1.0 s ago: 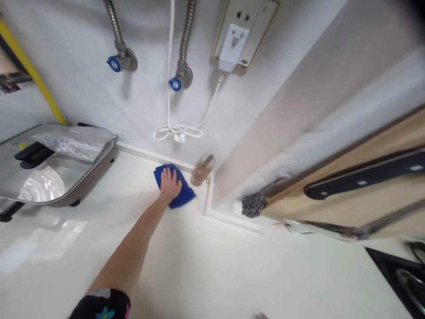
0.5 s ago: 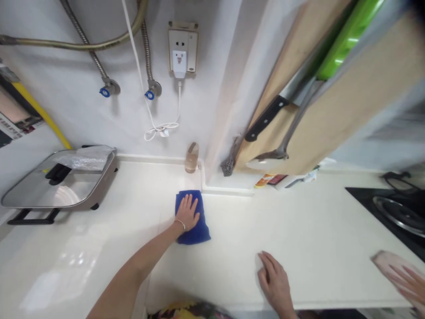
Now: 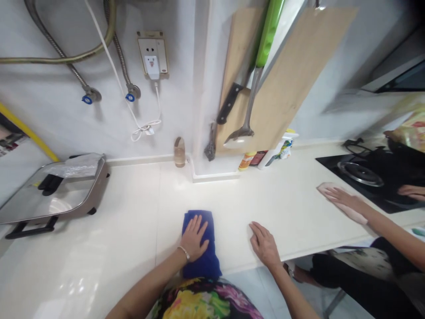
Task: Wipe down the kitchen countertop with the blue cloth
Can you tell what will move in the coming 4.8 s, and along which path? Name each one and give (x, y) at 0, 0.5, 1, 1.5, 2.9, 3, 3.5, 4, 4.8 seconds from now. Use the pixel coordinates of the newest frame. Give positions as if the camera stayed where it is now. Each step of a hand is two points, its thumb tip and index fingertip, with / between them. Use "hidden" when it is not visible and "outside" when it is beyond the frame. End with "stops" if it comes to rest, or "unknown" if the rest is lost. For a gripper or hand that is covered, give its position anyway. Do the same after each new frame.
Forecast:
blue cloth: (201, 243) (183, 212) (184, 187) (190, 205) (224, 199) (214, 200) (161, 227) (182, 256) (260, 245)
left hand: (206, 241)/(207, 223) (187, 205)/(185, 194) (188, 181)/(188, 173) (193, 197)/(189, 187) (229, 195)/(228, 184) (218, 196)/(217, 186) (166, 219)/(160, 207) (186, 246)/(176, 232) (273, 250)/(263, 228)
right hand: (255, 237)/(250, 225) (254, 236)/(250, 225) (255, 236)/(251, 224) (255, 235)/(251, 224) (269, 235)/(266, 226) (269, 236)/(265, 227) (269, 239)/(265, 230) (265, 241)/(262, 231) (325, 270)/(311, 262)

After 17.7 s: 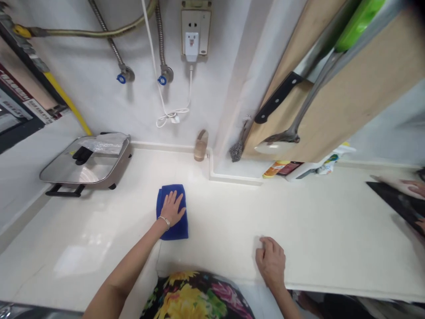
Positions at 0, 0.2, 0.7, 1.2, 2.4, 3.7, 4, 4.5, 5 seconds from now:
blue cloth: (173, 212) (173, 211) (173, 212) (173, 213) (173, 213) (157, 223) (157, 223) (173, 215) (172, 214)
right hand: (263, 250)/(261, 241) (263, 250)/(261, 241) (264, 250)/(261, 241) (264, 251)/(262, 242) (264, 252)/(263, 243) (181, 231)/(193, 207) (176, 237)/(179, 223) (210, 254)/(212, 243) (244, 258)/(247, 244)

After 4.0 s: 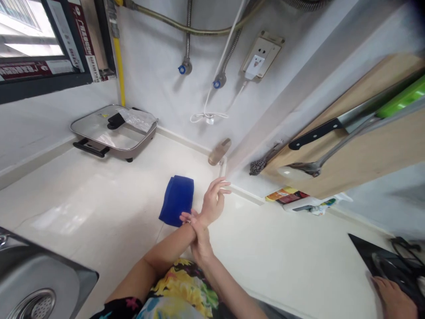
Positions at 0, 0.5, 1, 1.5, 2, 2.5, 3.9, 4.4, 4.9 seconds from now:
blue cloth: (177, 201) (178, 202) (177, 201) (192, 183) (196, 166) (191, 165) (169, 186) (168, 162) (148, 155)
left hand: (224, 195)/(232, 183) (196, 205)/(194, 192) (193, 204)/(194, 193) (205, 186)/(207, 178) (208, 168)/(208, 161) (203, 167)/(204, 161) (182, 188)/(186, 179) (179, 162)/(181, 156) (161, 153)/(161, 147)
right hand: (193, 218)/(192, 209) (210, 245)/(210, 238) (233, 261)/(239, 249) stops

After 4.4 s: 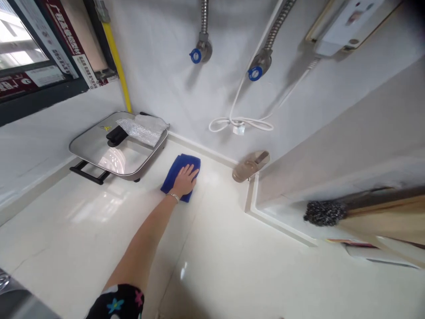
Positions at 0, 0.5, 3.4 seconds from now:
blue cloth: (181, 177) (159, 168) hidden
left hand: (195, 179)/(197, 170) (173, 168)/(173, 159) unknown

